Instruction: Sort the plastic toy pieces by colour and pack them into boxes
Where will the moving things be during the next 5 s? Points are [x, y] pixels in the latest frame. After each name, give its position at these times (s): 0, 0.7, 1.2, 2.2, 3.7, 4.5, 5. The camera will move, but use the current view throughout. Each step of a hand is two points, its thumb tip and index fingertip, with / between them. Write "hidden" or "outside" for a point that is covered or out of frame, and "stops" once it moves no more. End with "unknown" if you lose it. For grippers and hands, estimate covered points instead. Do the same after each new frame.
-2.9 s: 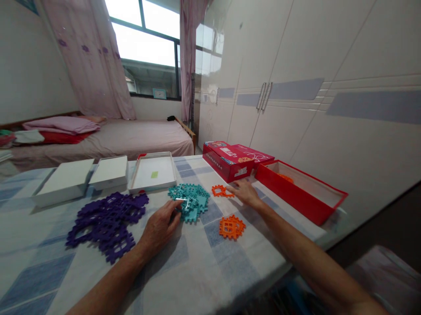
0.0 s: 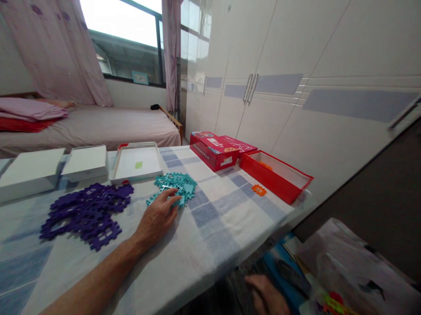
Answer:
patterned white, teal and red box lid: [137, 163] [137, 163] [137, 163] [128, 148] [279, 164] [278, 170] [261, 160]
left hand: [176, 206]/[182, 201] [173, 204]/[180, 199] [171, 204]/[180, 198] [171, 207]/[179, 199] [172, 205]/[179, 202] [172, 206]/[178, 202] [166, 199]/[174, 196]
right hand: [256, 290]/[245, 281] [256, 191]/[258, 188] [255, 161]/[256, 158] [148, 154]/[144, 152] [305, 172]/[312, 178] [305, 180]/[310, 184] [266, 177]/[270, 166]

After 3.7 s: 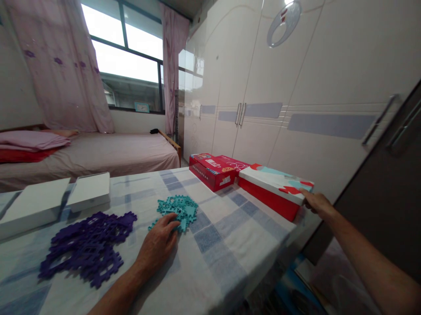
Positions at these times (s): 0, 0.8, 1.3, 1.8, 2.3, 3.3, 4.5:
patterned white, teal and red box lid: [275, 181] [275, 187] [257, 179] stops
white cardboard sheet: [90, 188] [90, 188] [90, 188] [90, 188] [91, 184] [93, 184] [229, 217]
white card with printed side: [36, 199] [36, 199] [36, 199] [36, 199] [36, 199] [55, 189] [51, 195]
narrow white box: [90, 202] [90, 202] [90, 202] [90, 202] [96, 198] [101, 196] [232, 236]
left hand: [175, 230]/[181, 227] [175, 231]/[181, 227] [170, 224]/[177, 221] [152, 203]/[155, 194] [112, 192]/[83, 192] [109, 192]/[91, 192] [216, 242]/[214, 219]
right hand: [300, 188]/[307, 193] [301, 196]/[306, 199] [264, 195]/[266, 185] [217, 207]/[217, 200] [217, 207]/[217, 200] [217, 209]/[217, 202] [247, 214]/[246, 207]

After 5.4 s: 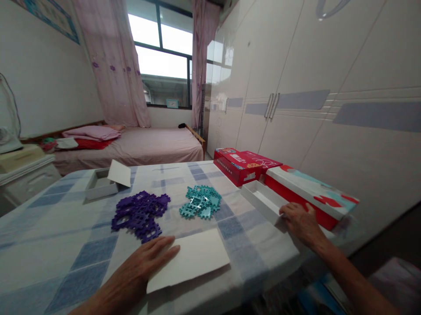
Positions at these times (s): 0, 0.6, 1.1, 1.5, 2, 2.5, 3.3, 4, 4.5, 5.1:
white card with printed side: [120, 173] [120, 173] [111, 170] [128, 171] [153, 172] [172, 182] [173, 185] stops
narrow white box: [265, 200] [273, 198] stops
bunch of teal plastic pieces: hidden hidden hidden hidden [198, 194] [204, 196] [252, 172] [274, 196] stops
left hand: [159, 263]/[180, 248] [152, 253]/[178, 241] [125, 179]/[125, 172] unknown

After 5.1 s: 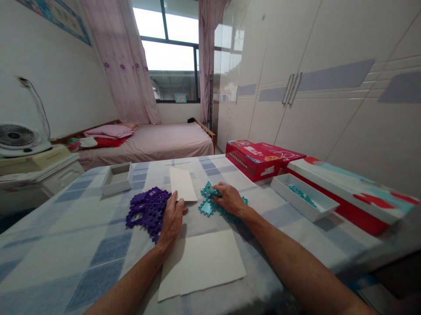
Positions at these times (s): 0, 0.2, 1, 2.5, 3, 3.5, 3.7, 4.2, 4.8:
bunch of teal plastic pieces: [214, 193] [233, 178] [305, 195] hidden hidden hidden hidden hidden hidden
bunch of teal plastic pieces: hidden [211, 193] [211, 193] [262, 170] [304, 190] [301, 190] [299, 190] hidden hidden
right hand: [216, 196]/[210, 193] [233, 183]/[228, 178] [229, 197]/[228, 179] [258, 173]/[258, 167] [300, 189]/[297, 177] [285, 183]/[279, 179] [245, 213]/[238, 188] [240, 211]/[237, 199] [228, 213]/[224, 200]

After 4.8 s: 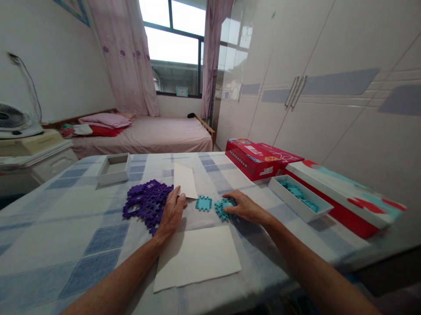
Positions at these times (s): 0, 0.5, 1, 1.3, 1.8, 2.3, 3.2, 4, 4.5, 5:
white card with printed side: [185, 180] [185, 181] [185, 180] [186, 181] [186, 180] [187, 181] [202, 168] [293, 154] [296, 188] [294, 189]
stack of teal plastic pieces: [226, 208] [226, 208] [205, 204] [248, 185] [303, 192] [297, 189] [305, 193] hidden hidden hidden
left hand: [183, 192]/[181, 185] [183, 192]/[182, 185] [184, 192]/[182, 185] [184, 192]/[182, 185] [185, 192]/[180, 185] [185, 192]/[181, 185] [192, 196]/[190, 182] [205, 213]/[211, 199] [207, 209]/[213, 202] [207, 211]/[212, 204]
right hand: [226, 209]/[222, 196] [226, 209]/[226, 203] [205, 205]/[206, 201] [246, 185]/[248, 180] [302, 191]/[295, 181] [296, 190]/[289, 187] [237, 194]/[231, 185] [300, 187]/[293, 180] [314, 209]/[313, 200] [294, 199]/[307, 190]

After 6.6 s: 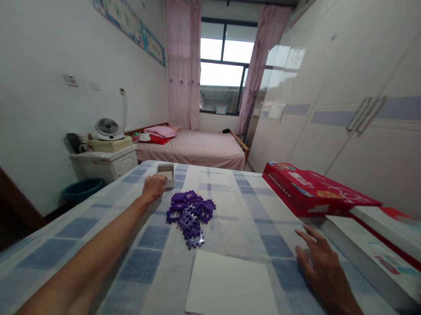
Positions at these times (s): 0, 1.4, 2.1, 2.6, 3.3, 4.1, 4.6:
white box with grey interior: [165, 175] [346, 262] [351, 260] stops
pile of purple plastic pieces: [190, 214] [191, 217] [191, 217] [191, 216] [192, 216] [205, 219] [208, 219]
left hand: [165, 183]/[168, 180] [199, 202]/[199, 196] [195, 202]/[197, 197] [192, 202]/[196, 196] [184, 197]/[186, 197] [205, 196]/[208, 193] [207, 198]/[210, 195]
right hand: [299, 246]/[295, 232] [381, 301]/[364, 285] [356, 278]/[356, 288] [280, 295]/[278, 261] [207, 244]/[214, 207] [212, 219]/[216, 204] [218, 214]/[220, 205]

